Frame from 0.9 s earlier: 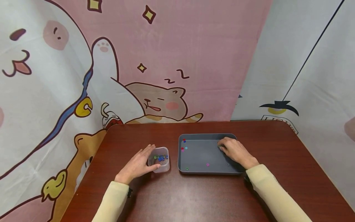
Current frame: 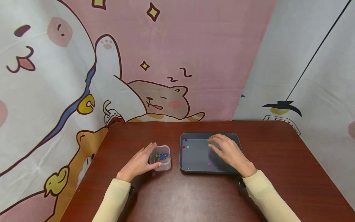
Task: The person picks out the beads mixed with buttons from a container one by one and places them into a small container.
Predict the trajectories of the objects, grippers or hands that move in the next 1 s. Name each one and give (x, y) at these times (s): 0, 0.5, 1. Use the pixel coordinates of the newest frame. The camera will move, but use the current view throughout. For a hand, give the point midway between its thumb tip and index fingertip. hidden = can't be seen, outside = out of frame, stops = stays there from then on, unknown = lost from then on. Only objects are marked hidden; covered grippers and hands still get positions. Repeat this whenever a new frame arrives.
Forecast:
small green bead: (209, 146) (196, 147) (180, 149)
right hand: (212, 145) (198, 147) (184, 149)

